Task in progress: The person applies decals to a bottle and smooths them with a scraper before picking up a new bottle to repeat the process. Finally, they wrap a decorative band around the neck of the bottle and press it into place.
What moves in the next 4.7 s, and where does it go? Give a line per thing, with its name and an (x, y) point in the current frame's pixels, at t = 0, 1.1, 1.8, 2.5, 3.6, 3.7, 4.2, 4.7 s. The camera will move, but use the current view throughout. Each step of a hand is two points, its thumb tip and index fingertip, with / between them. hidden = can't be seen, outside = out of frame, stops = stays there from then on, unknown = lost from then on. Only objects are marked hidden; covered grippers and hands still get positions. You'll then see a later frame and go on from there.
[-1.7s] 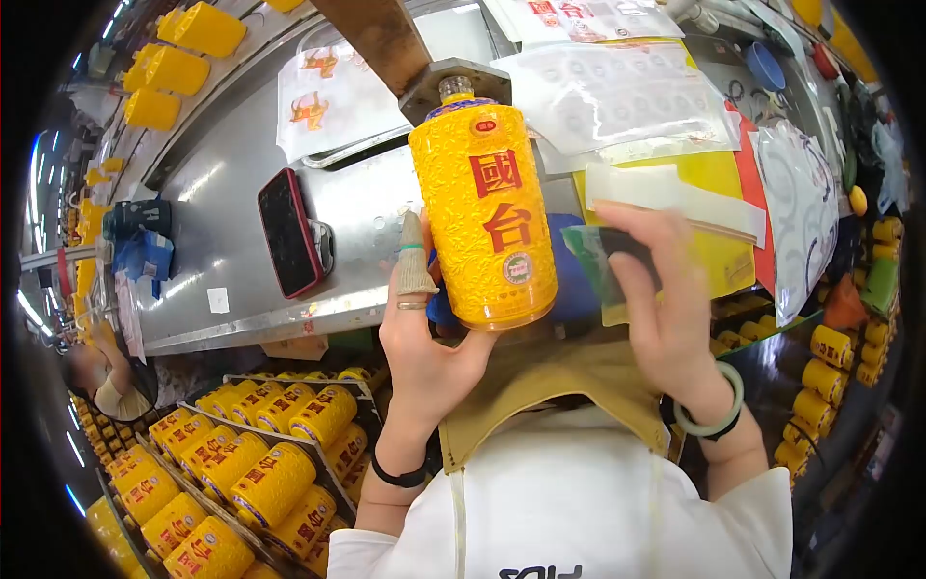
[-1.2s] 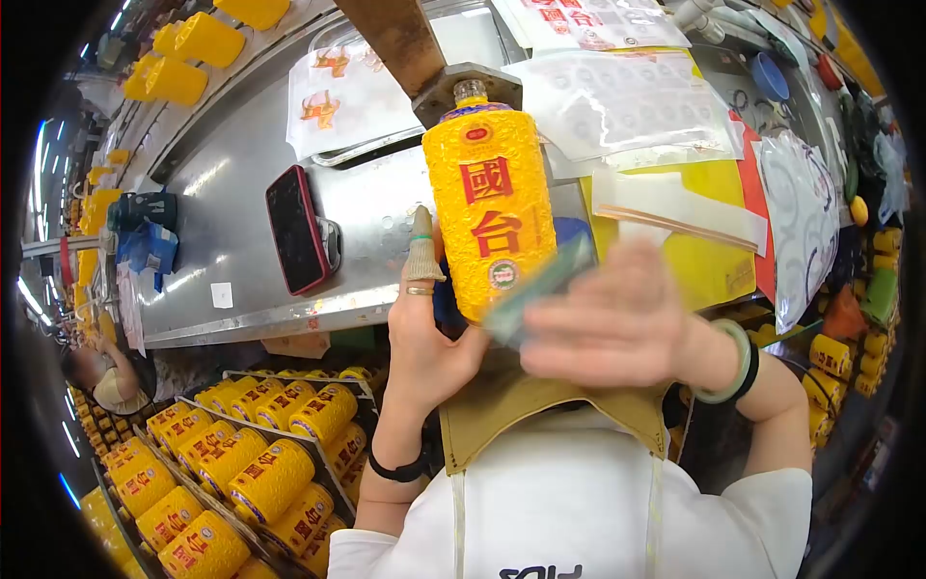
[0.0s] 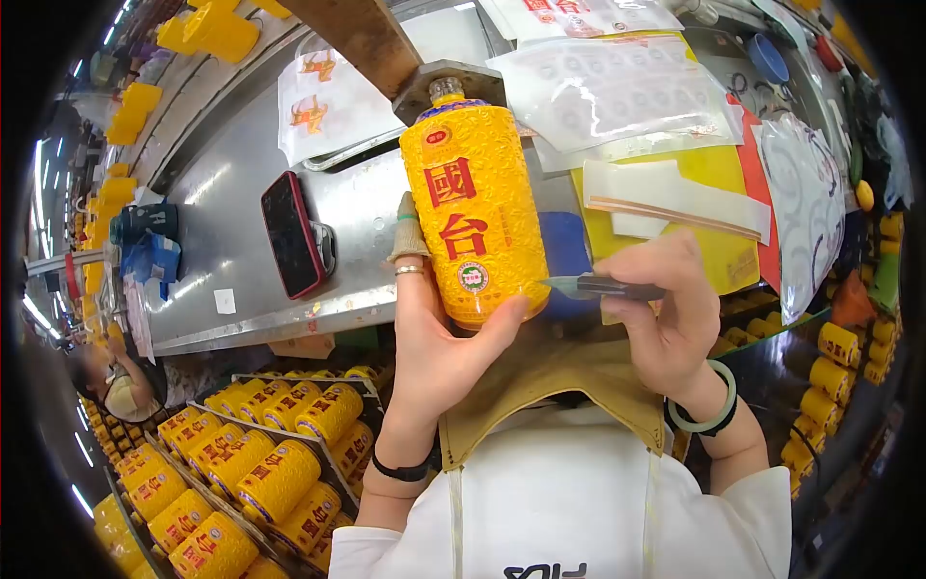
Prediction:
green and black scraper: (600, 288) (577, 281) (536, 294) hidden (530, 302) (519, 391) (601, 298) (532, 293)
left hand: (527, 300)/(445, 201) (534, 318)/(444, 205) (507, 304)/(403, 215) (500, 305)/(415, 215) (491, 305)/(405, 211) (493, 308)/(405, 212) (499, 304)/(524, 299) (503, 302)/(415, 242)
right hand: (595, 300)/(613, 273) (582, 295)/(584, 268) (555, 362)/(524, 343) (512, 306)/(486, 282) (553, 358)/(525, 362) (541, 412)/(516, 421) (599, 307)/(614, 277) (551, 359)/(522, 340)

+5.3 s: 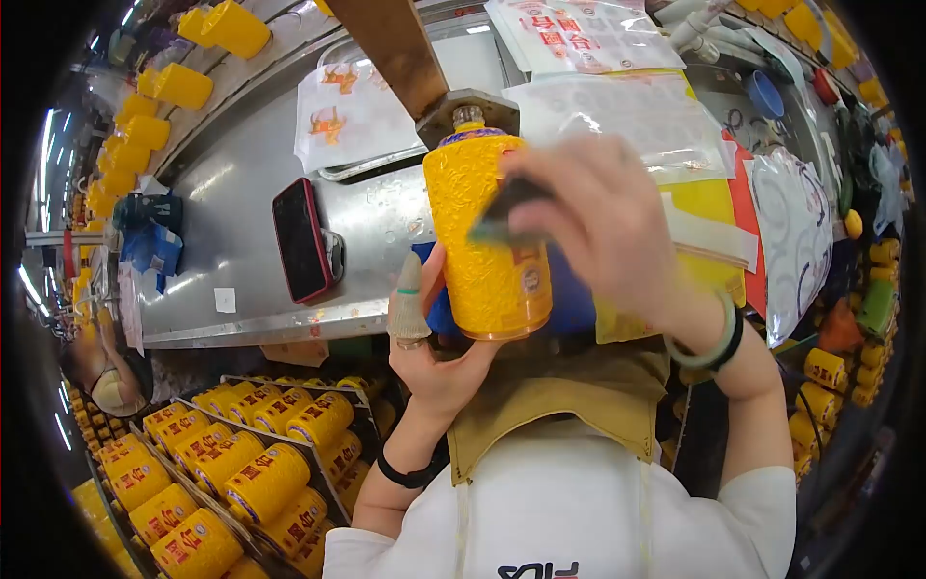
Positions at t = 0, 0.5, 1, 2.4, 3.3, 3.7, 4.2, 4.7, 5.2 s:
green and black scraper: (509, 211) (530, 159) (595, 148) hidden (573, 259) (574, 258) (571, 258) (579, 252) (539, 248)
left hand: (512, 321)/(418, 251) (490, 320)/(407, 248) (506, 332)/(410, 235) (526, 313)/(424, 218) (479, 286)/(433, 207) (482, 284)/(433, 207) (489, 288)/(435, 210) (486, 288)/(435, 212) (456, 276)/(436, 216)
right hand: (520, 220)/(521, 173) (530, 180)/(529, 142) (589, 163)/(597, 130) (502, 356)/(469, 337) (512, 288)/(541, 235) (514, 287)/(543, 235) (507, 286)/(538, 236) (517, 277)/(544, 236) (555, 242)/(549, 177)

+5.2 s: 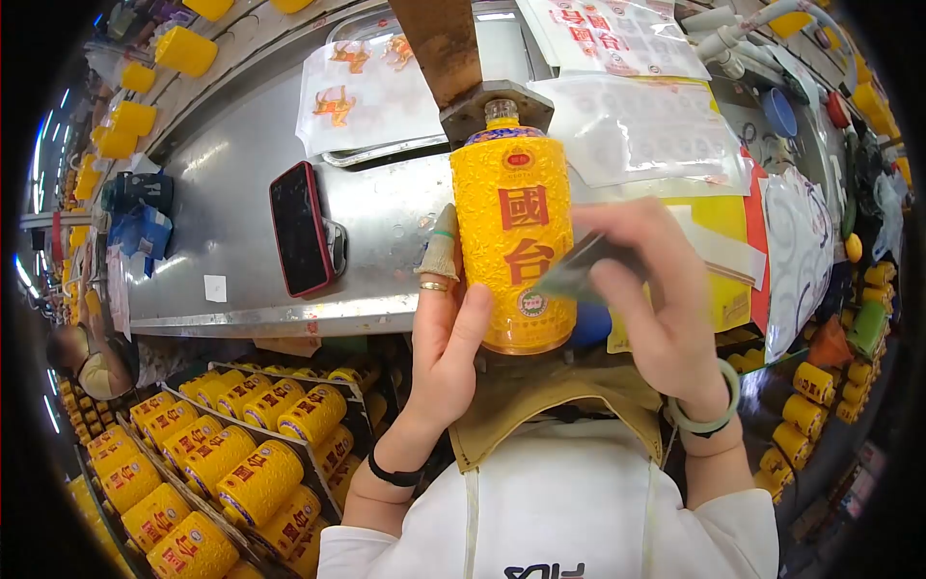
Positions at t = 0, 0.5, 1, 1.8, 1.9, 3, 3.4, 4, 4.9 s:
green and black scraper: (582, 266) (593, 267) (602, 271) (625, 259) (629, 263) (581, 327) (621, 284) (557, 336) (547, 318)
left hand: (484, 287)/(459, 217) (516, 317)/(463, 226) (521, 323)/(465, 228) (535, 341)/(553, 321) (532, 334)/(569, 319) (512, 337)/(474, 294) (544, 338)/(451, 246) (548, 353)/(449, 250) (519, 332)/(437, 252)
right hand: (598, 261)/(600, 192) (603, 269)/(591, 229) (604, 276)/(595, 231) (624, 260)/(630, 216) (628, 264)/(640, 217) (583, 329)/(580, 291) (617, 287)/(627, 248) (569, 397)/(546, 389) (560, 373)/(551, 374)

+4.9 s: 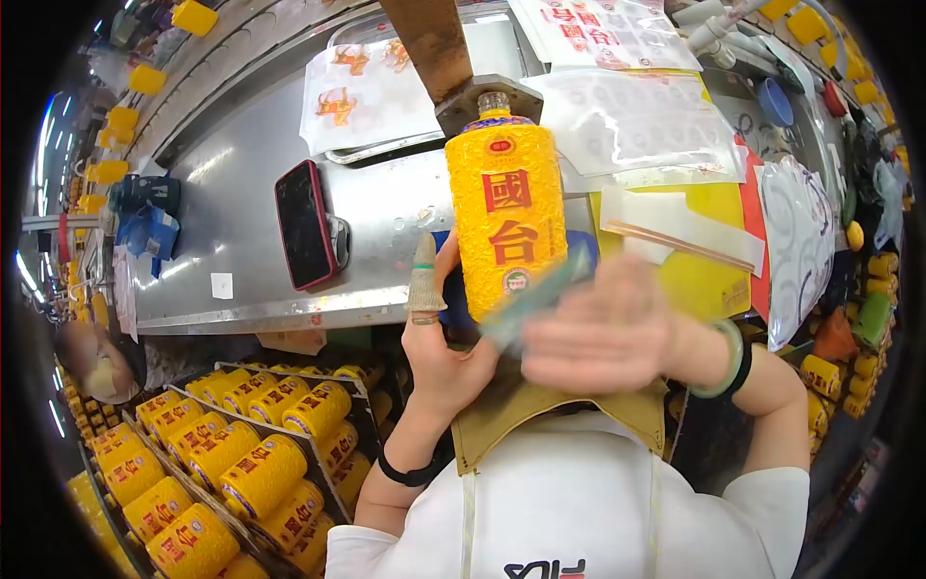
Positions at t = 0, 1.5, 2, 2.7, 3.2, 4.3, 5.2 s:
green and black scraper: (538, 295) (611, 269) (565, 179) (586, 227) (574, 197) (644, 20) (581, 141)
left hand: (515, 316)/(433, 238) (491, 320)/(456, 284) (513, 298)/(452, 238) (508, 304)/(454, 237) (520, 306)/(461, 236) (558, 322)/(446, 252) (549, 315)/(449, 227)
right hand: (553, 350)/(543, 350) (625, 259)/(622, 235) (581, 181)/(571, 148) (594, 221)/(590, 196) (600, 242)/(577, 225) (658, 40)/outside (597, 153)/(582, 109)

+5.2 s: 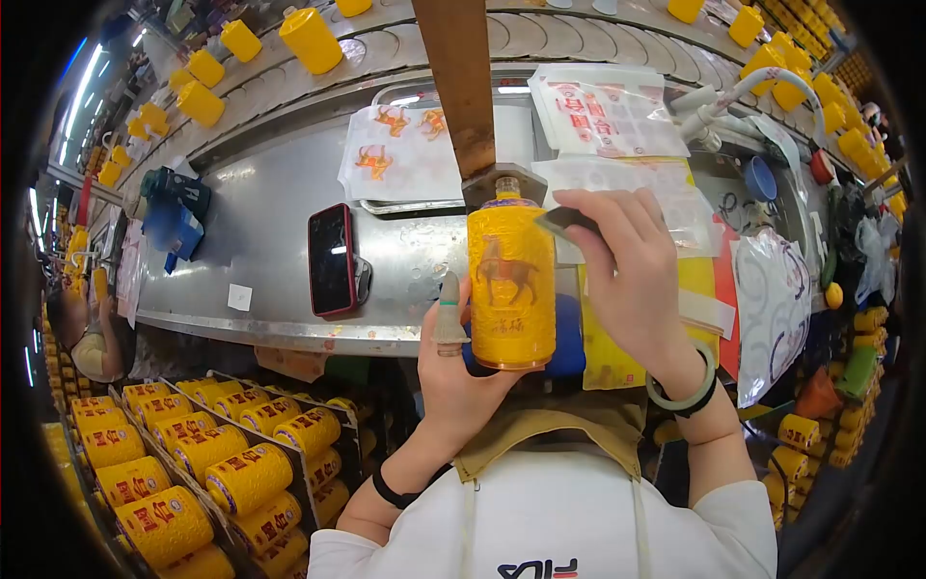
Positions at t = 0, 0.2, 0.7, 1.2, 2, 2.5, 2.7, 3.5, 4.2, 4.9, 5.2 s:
yellow bottle with red characters and horse decal: (511, 284) (511, 282) (510, 282) (511, 283) (546, 332) (777, 430) (793, 440) (794, 433) hidden hidden hidden
green and black scraper: (569, 224) (537, 224) (557, 241) (589, 290) (722, 306) (787, 443) (802, 469) (817, 268) (717, 42) (728, 74) (735, 95)
plain yellow bottle: (311, 41) (311, 41) (311, 41) (311, 41) (311, 41) (311, 41) (311, 41) (311, 41) (311, 41) outside outside
plain yellow bottle: (200, 103) (200, 103) (200, 103) (200, 103) (200, 103) (200, 103) (200, 103) (200, 103) (200, 103) outside (415, 53)
left hand: (535, 357)/(466, 279) (536, 355)/(471, 275) (535, 353)/(470, 280) (529, 357)/(486, 283) (528, 332)/(529, 292) (699, 453)/(774, 340) (727, 372)/(747, 281) (675, 346)/(689, 284) (369, 45)/(368, 35) outside (402, 22)/outside
right hand: (580, 233)/(571, 202) (553, 244)/(538, 215) (573, 245)/(563, 213) (594, 294)/(598, 278) (694, 294)/(702, 272) (787, 430)/(790, 422) (806, 456)/(804, 455) (813, 434)/(813, 443) (716, 48)/(720, 21) (711, 28)/(716, 28) (677, 26)/(691, 17)

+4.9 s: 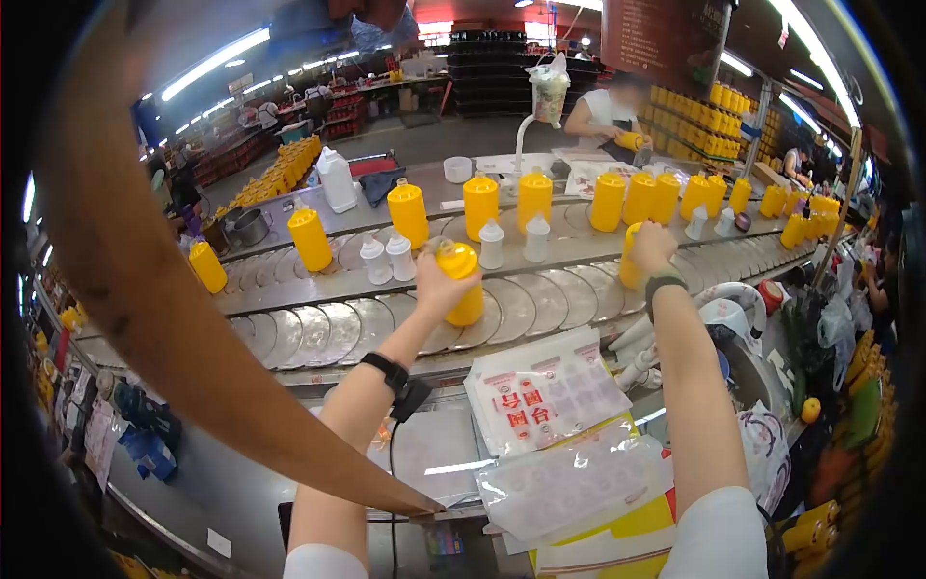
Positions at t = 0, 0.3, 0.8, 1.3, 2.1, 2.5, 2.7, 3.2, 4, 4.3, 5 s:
green and black scraper: (648, 391) (647, 442) (631, 552) outside outside outside (596, 548) (531, 530) (535, 524) (570, 496) hidden
plain yellow bottle: (635, 256) (586, 271) (521, 558) outside (477, 576) (456, 568) (453, 565) (459, 566) (461, 567) (458, 567) (434, 561)
plain yellow bottle: (460, 285) (364, 376) (222, 512) stops
translucent white cover sheet: (573, 485) (573, 485) (573, 485) (573, 485) (573, 485) (573, 485) (573, 485) (574, 476) (573, 475) (569, 479) (680, 421)
left hand: (478, 274)/(443, 247) (337, 350)/(310, 312) (222, 495)/(192, 481) outside/(258, 551) outside/(460, 560) outside/(441, 556) outside/(431, 552) outside/(429, 552) stops
right hand: (638, 244)/(643, 240) (604, 273)/(617, 252) (593, 572)/(598, 542) outside outside/(492, 544) outside/(504, 564) (575, 553)/(579, 540) (525, 539)/(532, 530) (530, 530)/(533, 524) (561, 506)/(562, 503) (714, 454)/(720, 435)

